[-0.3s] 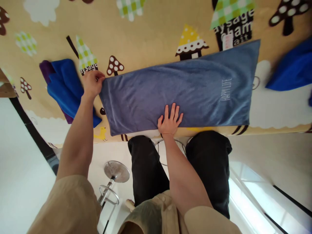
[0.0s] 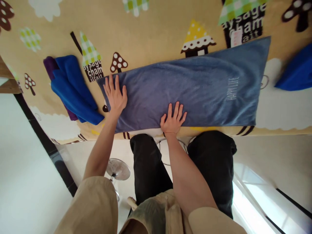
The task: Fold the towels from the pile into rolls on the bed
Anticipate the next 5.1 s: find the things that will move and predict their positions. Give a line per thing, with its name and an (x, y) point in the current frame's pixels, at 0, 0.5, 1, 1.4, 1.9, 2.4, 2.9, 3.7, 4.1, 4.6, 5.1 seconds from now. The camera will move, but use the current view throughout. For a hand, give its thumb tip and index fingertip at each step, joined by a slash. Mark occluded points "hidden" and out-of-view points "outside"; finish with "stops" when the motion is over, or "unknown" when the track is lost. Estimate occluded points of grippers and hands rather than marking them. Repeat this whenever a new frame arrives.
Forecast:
gray-blue towel: (178, 91) (178, 91) (178, 91) (178, 91) (178, 91) (178, 91) (178, 91) (178, 91) (178, 91) (163, 105) (164, 100)
left hand: (124, 86)/(118, 78) (134, 92)/(123, 82) (135, 93)/(124, 80) (128, 88)/(118, 77) (125, 116)/(117, 105) (123, 136)/(112, 129) (151, 164)/(141, 153) (180, 168)/(182, 156) (178, 145)/(174, 135) unknown
right hand: (165, 116)/(170, 104) (165, 115)/(169, 103) (180, 89)/(184, 74) (197, 67)/(201, 52) (232, 88)/(238, 73) (252, 124)/(262, 114) (201, 162)/(203, 148) (192, 166)/(190, 153) (186, 156)/(185, 145) (178, 74)/(171, 71) (164, 58)/(166, 58)

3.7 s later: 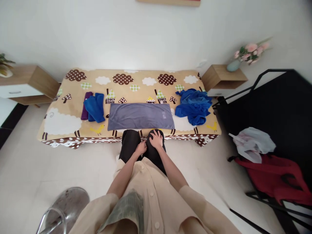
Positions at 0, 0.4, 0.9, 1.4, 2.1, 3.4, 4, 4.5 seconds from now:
gray-blue towel: (141, 116) (141, 116) (141, 117) (141, 119) (143, 115) (131, 86) (142, 108) (141, 118)
left hand: (146, 146)/(148, 140) (145, 131)/(145, 131) unknown
right hand: (151, 137)/(151, 133) (148, 132)/(148, 130) (146, 105)/(144, 105) (142, 103)/(143, 103) (145, 96)/(144, 94) (179, 62)/(179, 62) (180, 96)/(183, 94) (169, 103)/(172, 102)

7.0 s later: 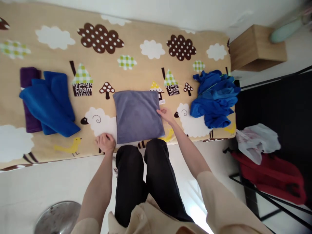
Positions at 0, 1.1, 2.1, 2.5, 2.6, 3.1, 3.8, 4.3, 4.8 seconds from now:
left hand: (108, 136)/(109, 139) (109, 136)/(110, 138) (106, 132)/(108, 134) (131, 95)/(129, 90) (131, 94)/(131, 89) (132, 95)/(130, 92) (151, 93)/(150, 92) (158, 90)/(156, 91) (143, 97)/(140, 90)
right hand: (157, 110)/(160, 113) (155, 112)/(158, 105) (155, 123)/(157, 114) stops

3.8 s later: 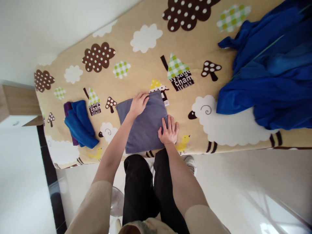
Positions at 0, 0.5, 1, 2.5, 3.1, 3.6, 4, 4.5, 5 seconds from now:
left hand: (148, 97)/(148, 95) (159, 89)/(158, 90) (140, 103)/(137, 96) (123, 102)/(121, 103) (135, 109)/(131, 101) (125, 136)/(122, 128) (126, 137)/(123, 127) stops
right hand: (161, 129)/(162, 118) (161, 128)/(162, 117) (161, 128)/(162, 118) (162, 129)/(163, 118) (162, 129)/(163, 118) (162, 129)/(163, 118) (163, 120)/(165, 112) (138, 104)/(138, 95) (162, 108)/(166, 98)

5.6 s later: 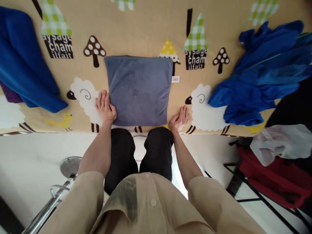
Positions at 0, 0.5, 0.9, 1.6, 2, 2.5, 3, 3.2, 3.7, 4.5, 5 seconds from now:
gray-blue towel: (139, 91) (139, 91) (137, 96) (136, 103) (136, 105) (137, 101) (137, 100) (138, 99) (139, 104) stops
left hand: (113, 106)/(109, 93) (112, 111)/(106, 101) (112, 123)/(108, 120) (109, 134)/(113, 129) (108, 136)/(113, 130) (109, 128)/(114, 122) (109, 129)/(115, 123) (109, 129)/(115, 124) (111, 126)/(111, 122) (110, 124)/(110, 123) (111, 123)/(110, 120)
right hand: (179, 116)/(182, 108) (177, 115)/(182, 107) (165, 120)/(169, 118) (163, 131)/(161, 129) (167, 133)/(163, 131) (165, 131)/(159, 126) (166, 129)/(162, 126) (169, 129)/(166, 124) (163, 129)/(159, 126) (163, 122)/(162, 120) (164, 124)/(164, 119)

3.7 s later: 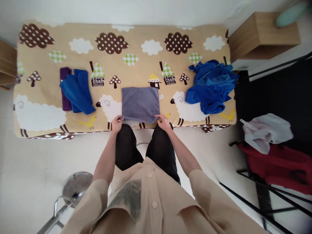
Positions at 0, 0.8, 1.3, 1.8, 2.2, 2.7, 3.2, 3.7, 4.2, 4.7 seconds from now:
left hand: (123, 118)/(123, 117) (122, 118)/(122, 119) (123, 119)/(122, 118) (127, 123)/(126, 117) (128, 122)/(129, 116) (123, 120)/(125, 115) (123, 119)/(126, 115) (123, 117)/(124, 114) stops

